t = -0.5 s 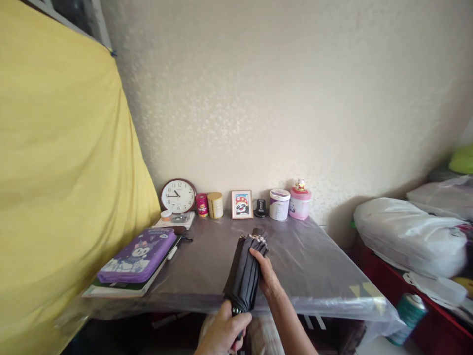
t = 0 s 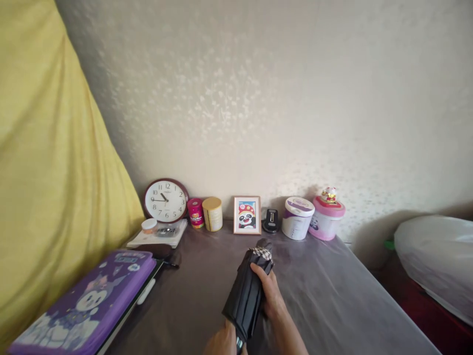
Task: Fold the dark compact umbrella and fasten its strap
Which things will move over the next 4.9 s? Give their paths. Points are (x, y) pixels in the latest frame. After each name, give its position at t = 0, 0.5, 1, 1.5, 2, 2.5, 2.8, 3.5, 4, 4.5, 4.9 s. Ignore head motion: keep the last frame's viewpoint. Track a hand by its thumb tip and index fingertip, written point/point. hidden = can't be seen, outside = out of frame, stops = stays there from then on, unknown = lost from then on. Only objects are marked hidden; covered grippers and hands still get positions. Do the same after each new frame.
dark compact umbrella: (248, 294) (246, 339) (245, 322) (251, 314) (260, 321) (259, 327) (258, 325) (256, 336) (239, 337) (233, 346) (237, 347)
right hand: (254, 266)/(254, 260) (255, 296)/(248, 288) (253, 283)/(251, 276) (259, 281)/(257, 272) (269, 283)/(261, 279) (269, 283)/(260, 285) (267, 284)/(261, 282) (261, 289)/(257, 282) (273, 282)/(252, 279) (239, 310)/(235, 301) (239, 310)/(233, 301)

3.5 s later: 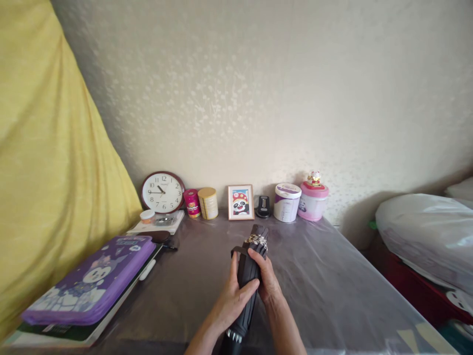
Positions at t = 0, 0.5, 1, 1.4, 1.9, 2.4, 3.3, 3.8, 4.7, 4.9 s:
dark compact umbrella: (246, 286) (232, 286) (227, 292) (230, 294) (229, 294) (222, 299) (211, 287) (213, 286) (219, 286) (217, 287)
left hand: (256, 279)/(237, 252) (236, 271)/(239, 262) (229, 273)/(238, 284) (231, 277)/(240, 290) (227, 279)/(237, 298) (223, 277)/(234, 301) (214, 272)/(222, 279) (218, 271)/(223, 272) unknown
right hand: (251, 249)/(248, 248) (260, 243)/(243, 244) (231, 265)/(228, 262) (232, 268)/(227, 264) (234, 270)/(232, 271) unknown

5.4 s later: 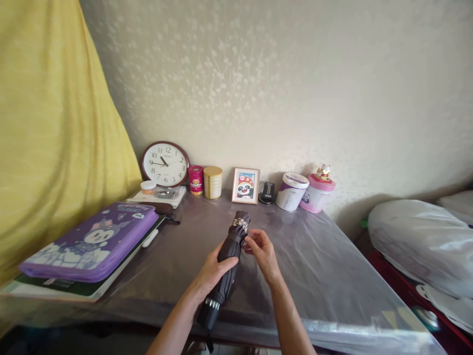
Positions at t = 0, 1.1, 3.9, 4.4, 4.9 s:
dark compact umbrella: (228, 264) (233, 278) (249, 259) (242, 250) (241, 251)
left hand: (239, 258)/(238, 247) (243, 267)/(245, 266) (251, 276)/(245, 255) (246, 266)/(241, 255) (246, 270)/(236, 245)
right hand: (246, 238)/(248, 236) (254, 236)/(257, 237) (277, 230)/(267, 230) (262, 234)/(256, 232) (257, 235)/(256, 234)

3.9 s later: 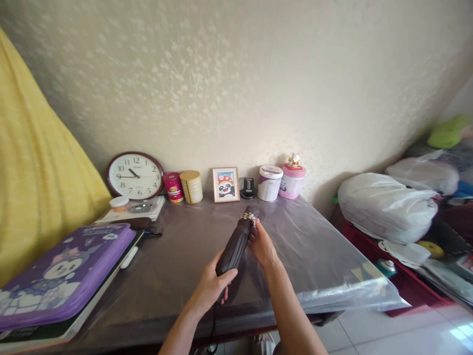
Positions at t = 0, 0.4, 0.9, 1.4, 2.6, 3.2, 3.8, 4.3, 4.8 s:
dark compact umbrella: (234, 252) (226, 245) (226, 247) (225, 244) (224, 246) (223, 246) (222, 245) (219, 241) (227, 249)
left hand: (236, 268)/(231, 249) (230, 260)/(227, 250) (231, 263)/(220, 242) (228, 262)/(219, 244) (222, 267)/(212, 240) (221, 265)/(213, 241) (222, 264)/(211, 241) (223, 258)/(220, 251) (227, 268)/(226, 263)
right hand: (257, 220)/(248, 222) (243, 226)/(238, 226) (238, 228)/(238, 227) (237, 228)/(237, 227) (237, 228)/(241, 231) (237, 229)/(240, 231) (237, 230)/(239, 233) (241, 228)/(242, 231) (243, 223)/(238, 226)

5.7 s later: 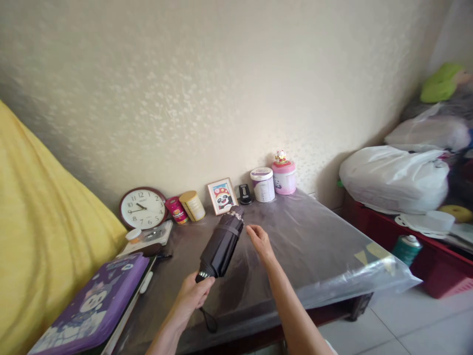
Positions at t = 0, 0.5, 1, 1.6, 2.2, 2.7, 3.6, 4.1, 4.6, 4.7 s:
dark compact umbrella: (222, 246) (213, 255) (218, 244) (234, 246) (239, 227) (240, 217) (267, 266) (250, 241) (266, 251) (270, 251)
left hand: (215, 276)/(208, 285) (183, 247)/(188, 244) (201, 238)/(194, 243) (217, 237)/(206, 242) (210, 232)/(213, 241) (211, 232)/(216, 243) (239, 285)/(247, 304) (217, 270)/(231, 292) (231, 274)/(244, 310) (234, 269)/(244, 291)
right hand: (248, 228)/(248, 228) (263, 224)/(262, 224) (274, 224)/(273, 223) (281, 222)/(280, 222) (278, 223)/(277, 223) (268, 226)/(268, 230) (259, 221)/(250, 214) (280, 212)/(281, 202) (289, 218)/(283, 216) (289, 217)/(286, 214)

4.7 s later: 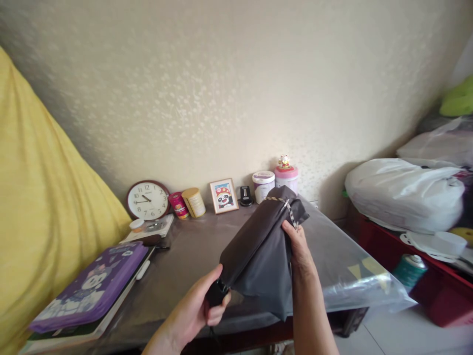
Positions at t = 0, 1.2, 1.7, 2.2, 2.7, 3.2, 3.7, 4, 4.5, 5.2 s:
dark compact umbrella: (258, 252) (239, 264) (231, 265) (227, 268) (226, 265) (218, 264) (214, 262) (218, 262) (211, 259) (211, 258)
left hand: (221, 266)/(228, 288) (215, 284)/(209, 289) (206, 279)/(205, 281) (197, 286)/(199, 271) (204, 260)/(212, 261) (199, 260)/(205, 268) (199, 258)/(205, 261) (199, 258)/(203, 267) (195, 257)/(201, 264) (194, 257)/(201, 262)
right hand: (281, 221)/(279, 218) (274, 219)/(272, 220) (250, 239)/(249, 236) (247, 238)/(244, 227) (236, 229)/(237, 220) (223, 220)/(223, 213) (210, 214)/(217, 214) (206, 210)/(212, 211) (210, 236)/(210, 236) (229, 270)/(224, 276)

